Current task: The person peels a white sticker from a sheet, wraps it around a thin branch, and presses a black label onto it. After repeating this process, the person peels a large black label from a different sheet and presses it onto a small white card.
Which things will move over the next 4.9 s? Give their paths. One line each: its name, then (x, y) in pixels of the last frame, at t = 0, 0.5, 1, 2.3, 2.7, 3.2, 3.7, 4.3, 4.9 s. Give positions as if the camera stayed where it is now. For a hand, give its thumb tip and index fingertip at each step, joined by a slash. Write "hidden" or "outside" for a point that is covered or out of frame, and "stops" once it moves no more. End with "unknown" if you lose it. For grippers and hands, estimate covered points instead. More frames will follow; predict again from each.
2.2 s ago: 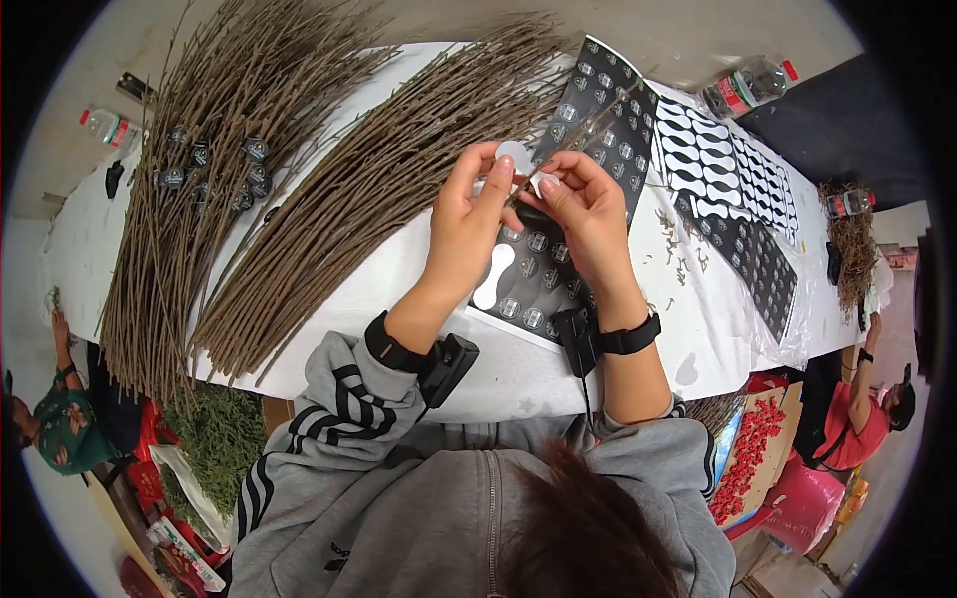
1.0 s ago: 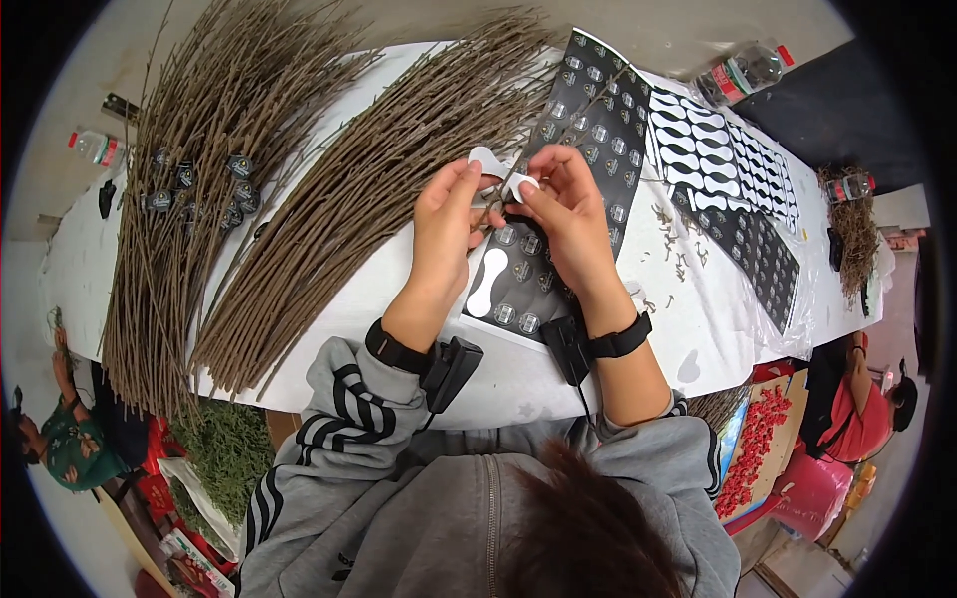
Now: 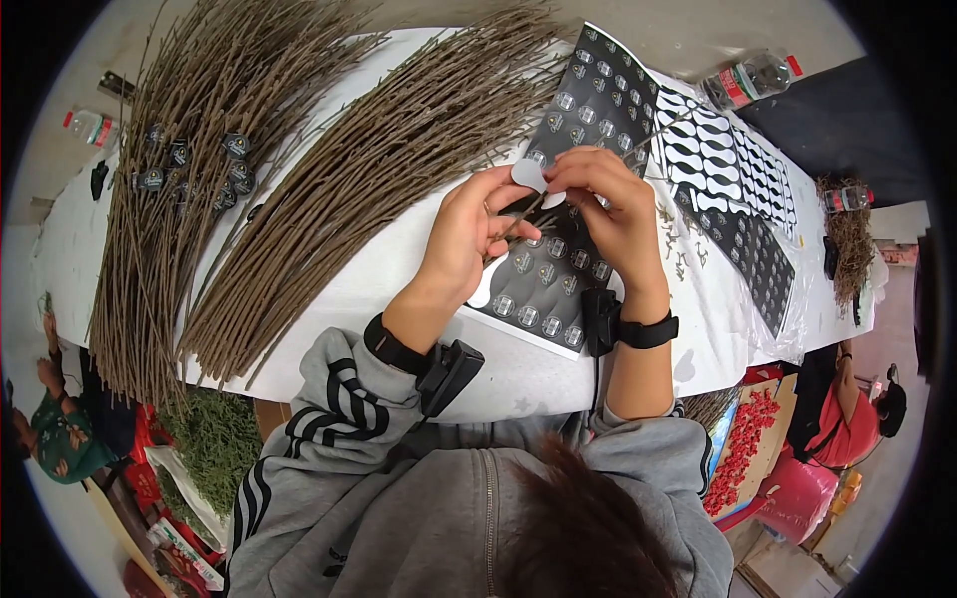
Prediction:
thin brown branch: (531, 208) (529, 206) (527, 207) (525, 207) (525, 206) (526, 206) (526, 206) (529, 203) (516, 170)
left hand: (505, 171)/(518, 172) (508, 171)/(511, 166) (504, 168)/(517, 165) (506, 168)/(519, 167) (507, 168)/(517, 168) (510, 171)/(520, 169) (512, 171)/(522, 170) (512, 172)/(524, 170) (514, 197)/(511, 178)
right hand: (569, 194)/(563, 185) (554, 183)/(551, 177) (549, 179)/(544, 170) (546, 179)/(538, 161) (545, 179)/(540, 161) (545, 178)/(542, 161) (545, 177)/(543, 162) (545, 173)/(544, 150) (574, 161)/(575, 163)

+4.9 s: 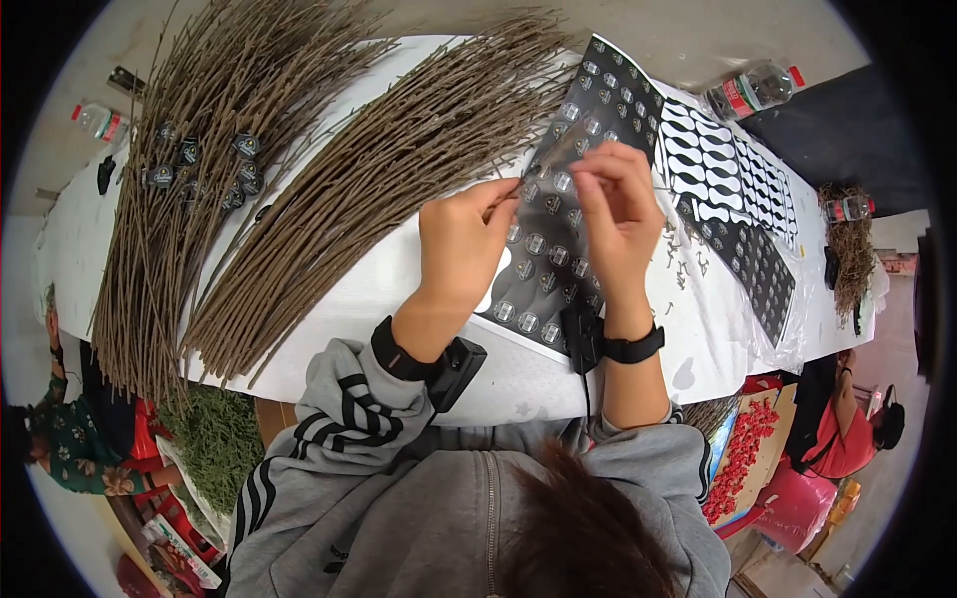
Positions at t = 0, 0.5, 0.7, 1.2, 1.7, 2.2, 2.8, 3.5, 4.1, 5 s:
thin brown branch: (522, 178) (517, 170) (516, 170) (524, 174) (516, 205) (104, 169) (144, 176) hidden hidden hidden
black and white dumbbell sticker: (532, 179) (543, 193) (544, 193) (541, 195) (534, 213) (129, 133) (174, 150) hidden hidden hidden
left hand: (520, 205)/(516, 186) (497, 205)/(515, 178) (497, 204)/(512, 174) (514, 211)/(530, 185) (467, 236)/(496, 194) (108, 218)/(88, 187) (188, 198)/(140, 149) (290, 240)/(262, 168) (342, 276)/(290, 201) (245, 218)/(243, 200)
right hand: (580, 171)/(580, 173) (550, 191)/(544, 232) (551, 190)/(543, 230) (550, 179)/(539, 214) (581, 182)/(562, 209) (535, 201)/(521, 216) (544, 197)/(534, 204) (579, 208)/(583, 178) (589, 221)/(578, 210) (570, 263)/(560, 239)

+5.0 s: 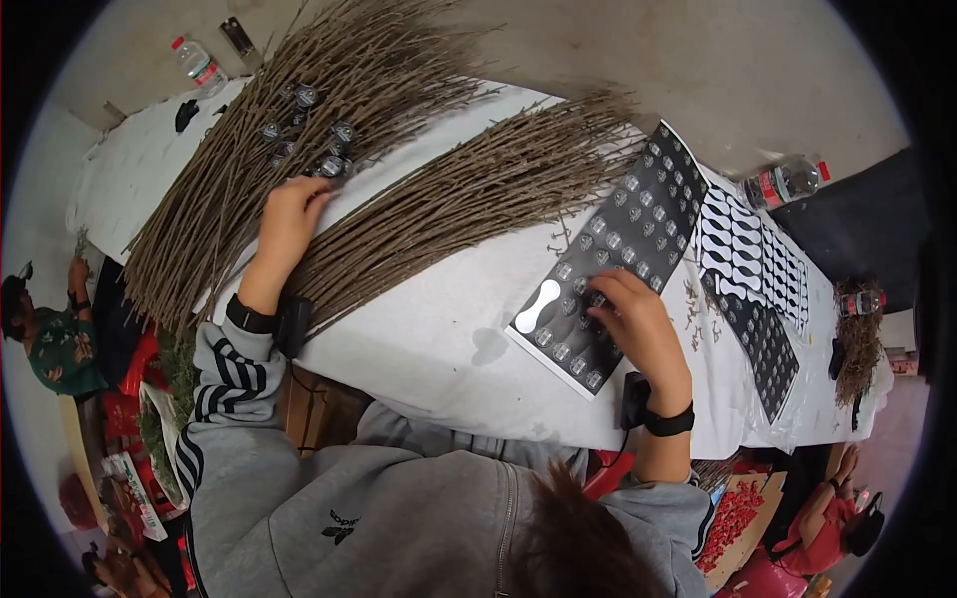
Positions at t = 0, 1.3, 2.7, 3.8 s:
black and white dumbbell sticker: (556, 317) (552, 323) (588, 295) (681, 207)
left hand: (326, 198)/(328, 182) (526, 343)/(540, 296) (343, 324)/(336, 297) (479, 144)/(482, 135)
right hand: (603, 308)/(599, 285) (545, 354)/(557, 327) (609, 306)/(601, 302) (704, 208)/(671, 195)

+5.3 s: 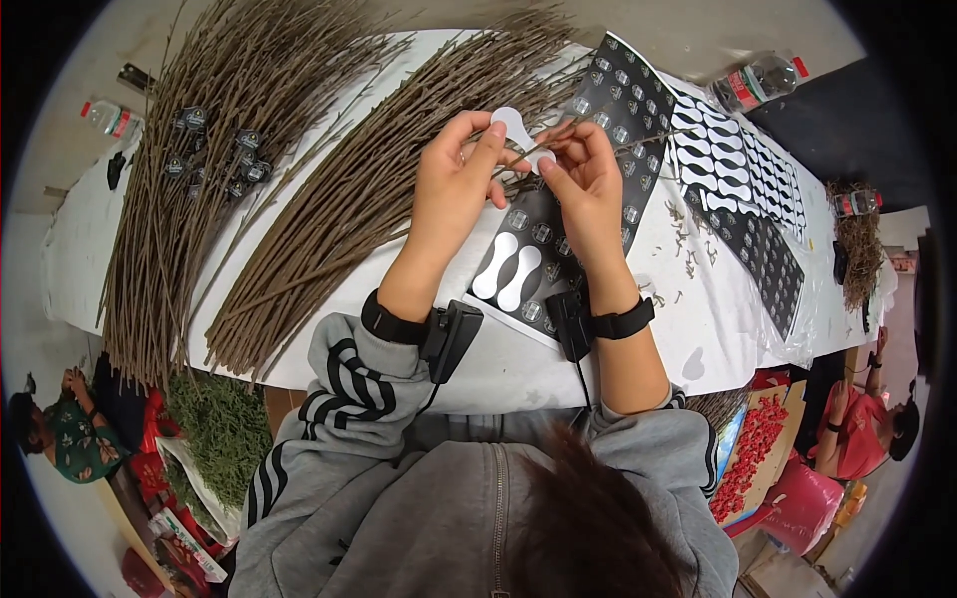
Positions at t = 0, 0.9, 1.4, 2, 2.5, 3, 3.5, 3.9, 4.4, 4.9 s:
thin brown branch: (511, 164) (512, 170) (521, 189) (525, 207) (525, 209) (524, 209) (524, 207) (525, 207) (526, 206) (527, 180)
black and white dumbbell sticker: (523, 141) (524, 157) (536, 154) (537, 157) stops
left hand: (501, 124)/(509, 128) (505, 137)/(505, 138) (522, 147)/(525, 151) (524, 150)/(532, 153) (519, 148)/(534, 164) (518, 149)/(535, 159) (520, 150)/(537, 164) (522, 151)/(538, 164) (524, 151)/(540, 161) (534, 177)/(536, 152)
right hand: (540, 161)/(554, 133) (563, 183)/(545, 168) (559, 173)/(547, 156) (559, 159)/(559, 152) (557, 159)/(557, 152) stops

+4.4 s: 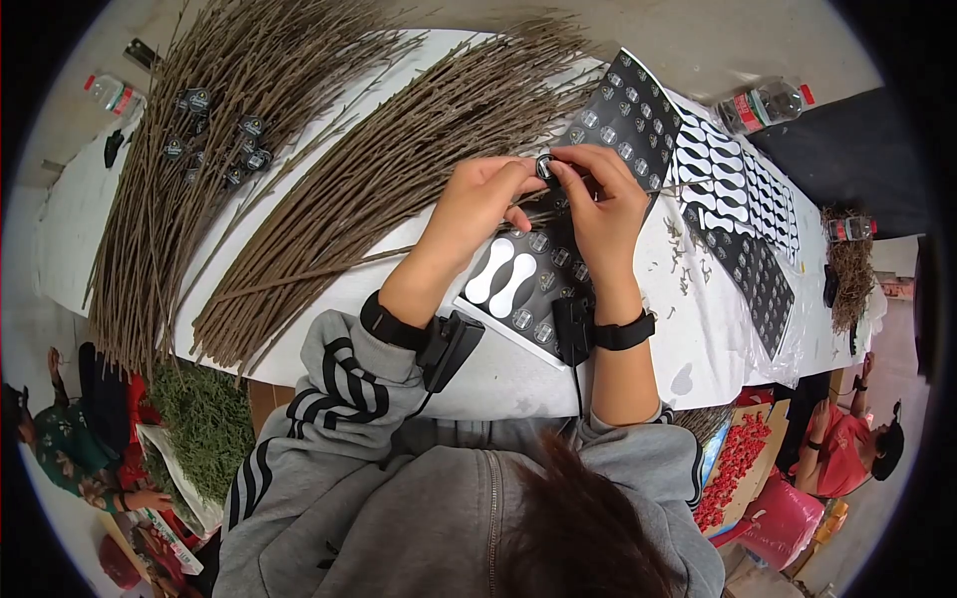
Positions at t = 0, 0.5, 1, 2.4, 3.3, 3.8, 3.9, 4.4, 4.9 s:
thin brown branch: (529, 214) (533, 189) (525, 148) (138, 110) hidden hidden hidden hidden hidden
black and white dumbbell sticker: (546, 166) (551, 169) (553, 167) (173, 99) hidden hidden hidden hidden hidden
black and white dumbbell sticker: hidden hidden hidden hidden (533, 293) (533, 293) (533, 293) (529, 314) (524, 312)
large black sticker sheet: (576, 209) (576, 209) (576, 209) (576, 209) (576, 209) (597, 206) (597, 210) (593, 221) (589, 224)
left hand: (533, 159)/(547, 170) (540, 186)/(543, 161) (517, 169)/(532, 122) (143, 111)/(138, 105) (359, 143)/(364, 114) (518, 314)/(550, 254) (513, 320)/(550, 257) (509, 333)/(534, 302) (503, 338)/(528, 310)
right hand: (562, 164)/(560, 153) (566, 167)/(564, 156) (560, 157)/(548, 154) (605, 153)/(584, 143) (599, 255)/(598, 226) (561, 309)/(564, 275) (562, 323)/(566, 291) (526, 347)/(537, 318) (536, 328)/(543, 314)

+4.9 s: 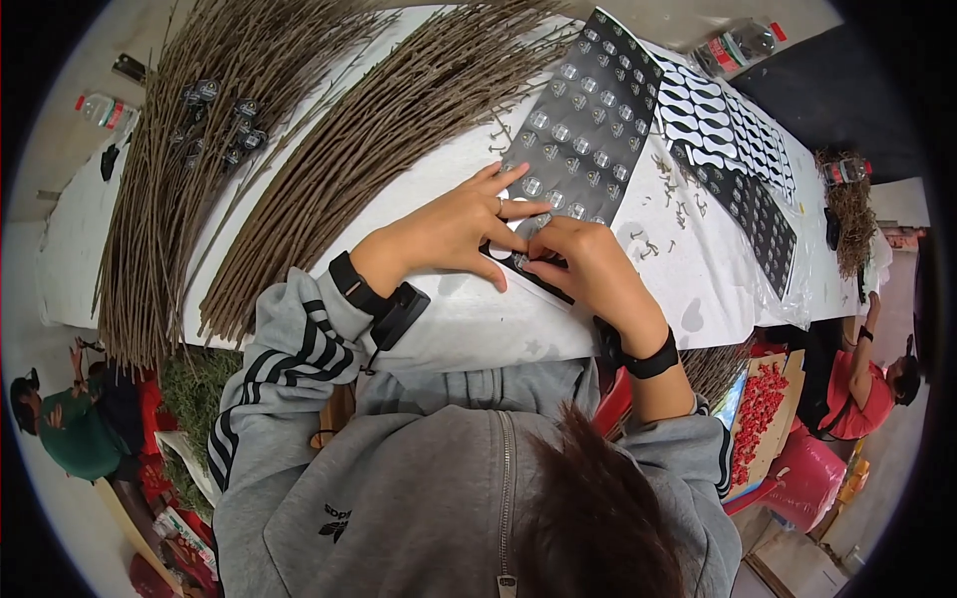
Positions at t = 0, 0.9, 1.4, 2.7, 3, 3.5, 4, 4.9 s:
thin brown branch: hidden hidden hidden (321, 159) (444, 95) (513, 103) (508, 98) (503, 112)
black and white dumbbell sticker: (523, 257) (526, 246) (560, 219) (638, 107) (615, 35) (643, 39) (627, 58) (514, 87)
left hand: (505, 282)/(527, 252) (511, 272)/(514, 259) (497, 276)/(513, 242) (319, 164)/(329, 150) (434, 116)/(452, 107) (508, 116)/(509, 109) (495, 123)/(508, 103) (483, 74)/(491, 78)
right hand: (536, 269)/(542, 253) (527, 260)/(532, 253) (579, 208)/(579, 206) (673, 111)/(663, 102) (651, 62)/(652, 50) (651, 58)/(647, 49) (635, 76)/(616, 62) (532, 100)/(544, 79)

